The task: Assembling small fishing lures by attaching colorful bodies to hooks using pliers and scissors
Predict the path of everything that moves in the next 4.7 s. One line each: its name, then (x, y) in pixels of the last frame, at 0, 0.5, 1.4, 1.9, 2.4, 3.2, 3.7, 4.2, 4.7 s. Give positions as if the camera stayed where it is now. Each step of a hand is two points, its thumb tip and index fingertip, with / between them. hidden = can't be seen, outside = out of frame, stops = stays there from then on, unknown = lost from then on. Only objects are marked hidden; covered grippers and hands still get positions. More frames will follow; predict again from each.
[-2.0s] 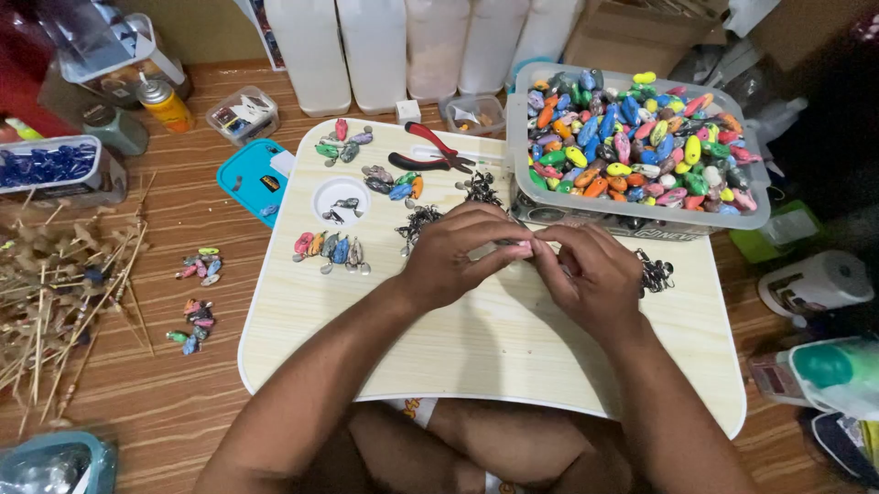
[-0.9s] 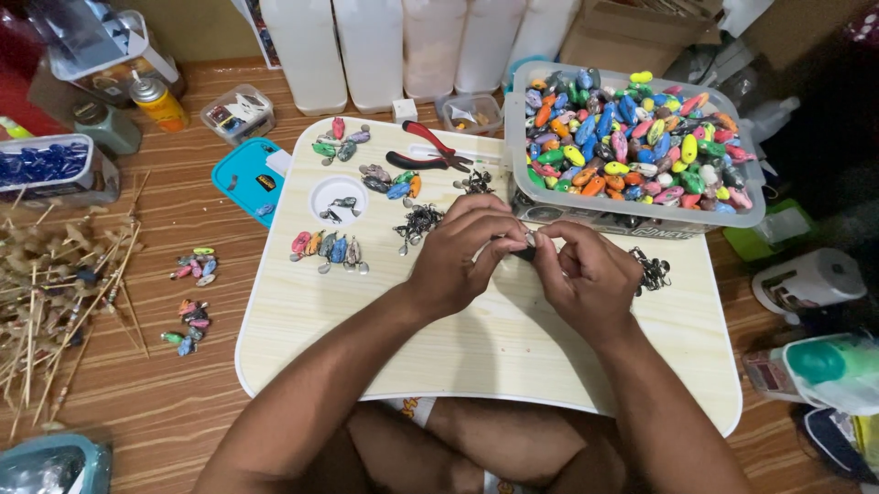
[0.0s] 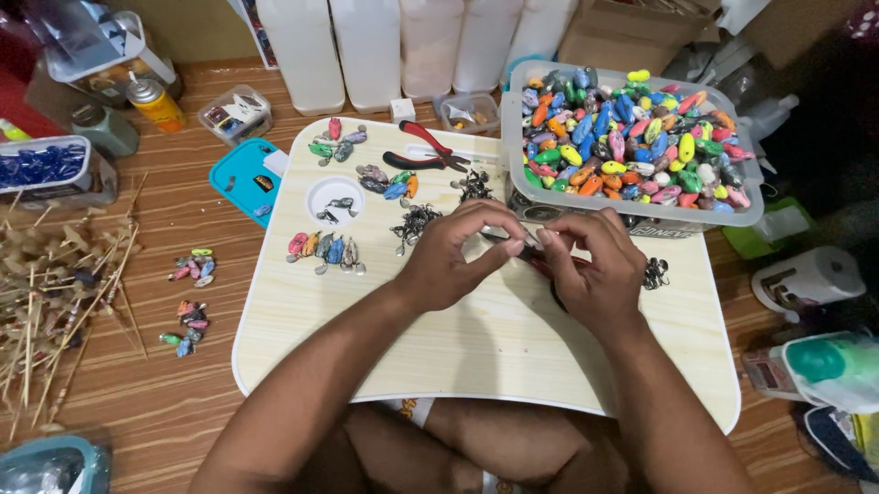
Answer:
pink fishing lure: (530, 239) (500, 217) (505, 230) (510, 248) (510, 242) (519, 239) stops
left hand: (517, 248)/(520, 239) (493, 216)/(489, 202) (503, 235)/(512, 208) (501, 237)/(519, 228) (503, 235)/(508, 227) (509, 250)/(525, 227) (509, 250)/(524, 226) (514, 255)/(524, 225) (508, 244)/(521, 214)
right hand: (544, 227)/(549, 224) (539, 234)/(532, 225) (520, 242)/(519, 239) (520, 254)/(526, 244) (526, 252)/(528, 234) (542, 253)/(550, 232) (539, 255)/(549, 235) stops

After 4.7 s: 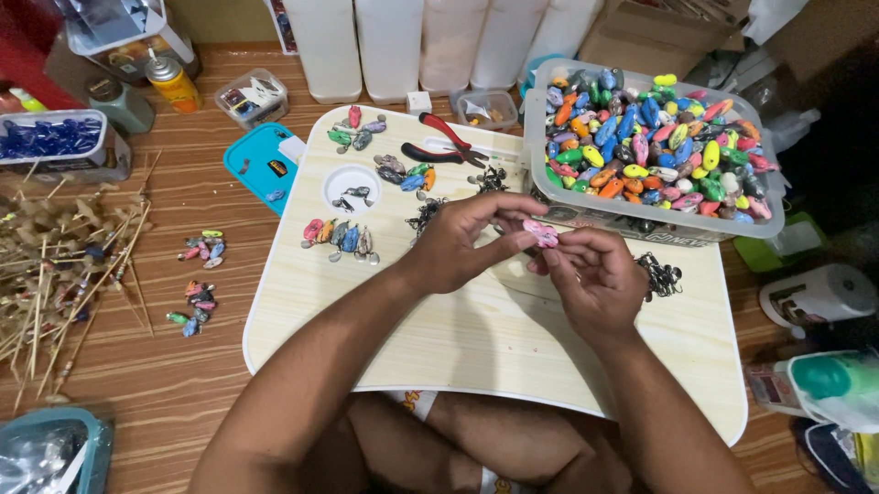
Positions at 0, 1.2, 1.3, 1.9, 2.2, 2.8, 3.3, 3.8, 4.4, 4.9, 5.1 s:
pink fishing lure: (541, 233) (518, 217) (517, 215) (515, 214) (517, 224) (514, 237) (514, 241) (513, 239) (514, 241) (514, 235) (509, 231)
red-handled long-nose pliers: hidden (556, 262) (555, 261) (592, 261) (587, 255) (575, 263) (576, 261) (573, 262) (571, 266) (570, 262) (566, 260)
left hand: (528, 240)/(543, 210) (525, 239)/(529, 194) (522, 235)/(526, 192) (521, 237)/(526, 196) (519, 239)/(532, 211) (517, 248)/(520, 229) (519, 251)/(517, 230) (520, 251)/(515, 233) (521, 254)/(517, 235) (519, 252)/(514, 235) (514, 251)/(512, 232)
right hand: (550, 253)/(568, 232) (571, 300)/(579, 261) (571, 302)/(582, 258) (607, 286)/(595, 262) (592, 276)/(584, 255) (590, 282)/(573, 259) (593, 282)/(573, 258) (581, 283)/(570, 261) (574, 288)/(569, 276) (568, 259)/(583, 262) (566, 246)/(580, 258)

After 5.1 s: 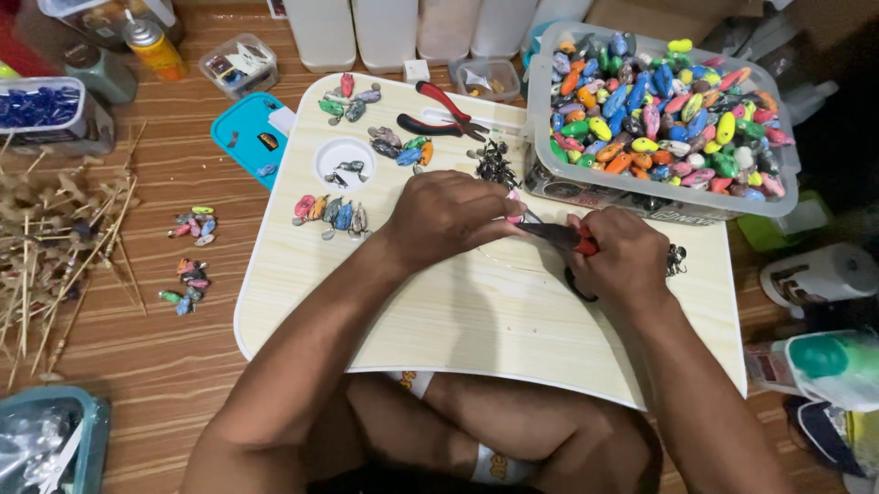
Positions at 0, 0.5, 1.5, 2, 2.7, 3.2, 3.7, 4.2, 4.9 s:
pink fishing lure: (515, 209) (498, 153) (536, 210) (539, 214) (543, 217) (546, 217) (550, 213) (554, 211) (540, 224)
red-handled long-nose pliers: (571, 239) (544, 230) (537, 240) (537, 240) (537, 240) (537, 240) (537, 240) hidden hidden
left hand: (520, 229)/(518, 210) (501, 175)/(508, 139) (534, 229)/(543, 200) (535, 227)/(550, 201) (541, 232)/(556, 203) (544, 234)/(559, 187) (535, 209)/(544, 187) (541, 220)/(553, 188) (536, 239)/(553, 214)
right hand: (572, 224)/(586, 236) (559, 255)/(557, 222) (554, 225)/(561, 206) (550, 226)/(558, 209) (559, 233)/(566, 214) (559, 239)/(574, 221) (551, 234)/(573, 219) (560, 235)/(583, 218) (555, 242)/(568, 225)

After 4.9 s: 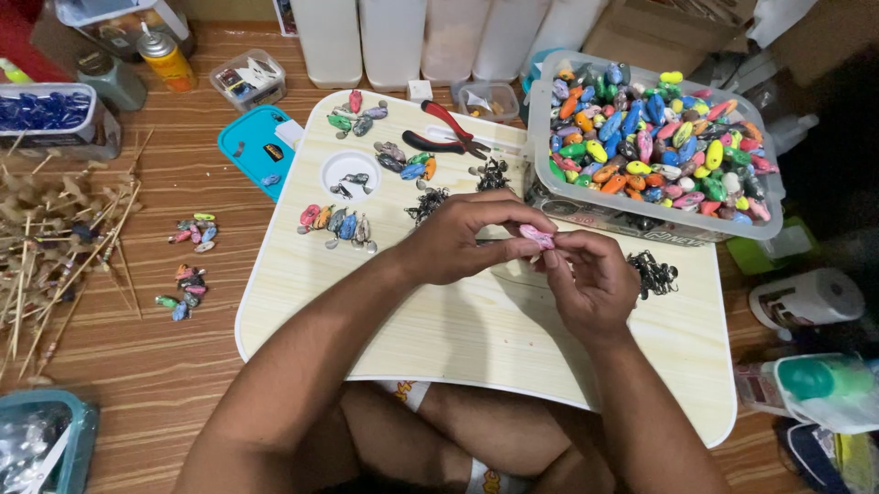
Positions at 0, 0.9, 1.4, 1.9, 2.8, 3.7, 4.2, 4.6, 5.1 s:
pink fishing lure: (536, 237) (544, 235) (526, 210) (518, 209) (518, 223) (521, 234) (520, 231) (504, 212) (525, 200)
red-handled long-nose pliers: hidden hidden (540, 252) (534, 247) (587, 245) (580, 260) (577, 251) (569, 246) (531, 252)
left hand: (532, 250)/(548, 228) (526, 238)/(544, 212) (528, 238)/(532, 190) (524, 229)/(530, 187) (522, 241)/(533, 217) (523, 249)/(527, 230) (520, 244)/(523, 228) (510, 224)/(516, 197) (515, 211)/(529, 184)
right hand: (549, 255)/(562, 240) (542, 261)/(567, 247) (552, 264)/(562, 237) (546, 280)/(549, 237) (593, 267)/(586, 240) (592, 275)/(588, 258) (586, 248)/(598, 246) (569, 261)/(588, 247) (541, 275)/(539, 241)

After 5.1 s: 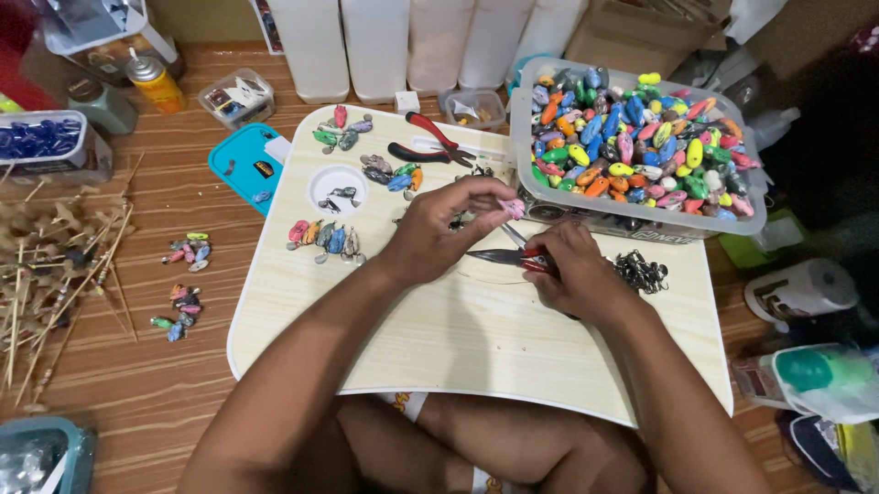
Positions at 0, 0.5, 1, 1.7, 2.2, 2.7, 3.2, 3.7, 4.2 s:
pink fishing lure: (511, 207) (520, 222) (523, 232) (529, 230) (529, 231) (524, 235) (526, 229) stops
left hand: (503, 218)/(515, 192) (517, 245)/(520, 210) (520, 246)/(532, 219) (521, 246)/(531, 212) (523, 244)/(530, 219) (524, 249)/(525, 226) (517, 240)/(521, 213) (517, 242)/(523, 215) (513, 238)/(520, 199)
right hand: (534, 280)/(530, 247) (530, 240)/(544, 218) (535, 248)/(540, 228) (543, 246)/(549, 227) (541, 246)/(549, 227) (526, 249)/(533, 231) (526, 251)/(540, 220) (543, 241)/(553, 226) (536, 247)/(550, 232)

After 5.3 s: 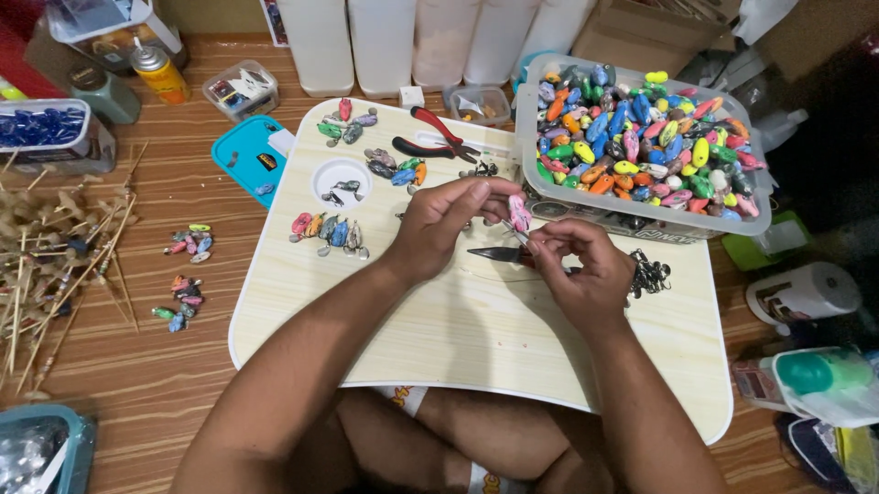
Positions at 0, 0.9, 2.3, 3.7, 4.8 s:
pink fishing lure: (519, 214) (529, 223) (530, 225) (532, 237) (535, 233)
left hand: (481, 186)/(515, 186) (519, 243)/(526, 201) (537, 242)/(526, 203) (532, 256)/(539, 223) (521, 236)/(530, 212)
right hand: (537, 241)/(555, 225) (542, 239)/(538, 236) (552, 225)/(544, 222) (556, 249)/(562, 231) (543, 257)/(561, 240)

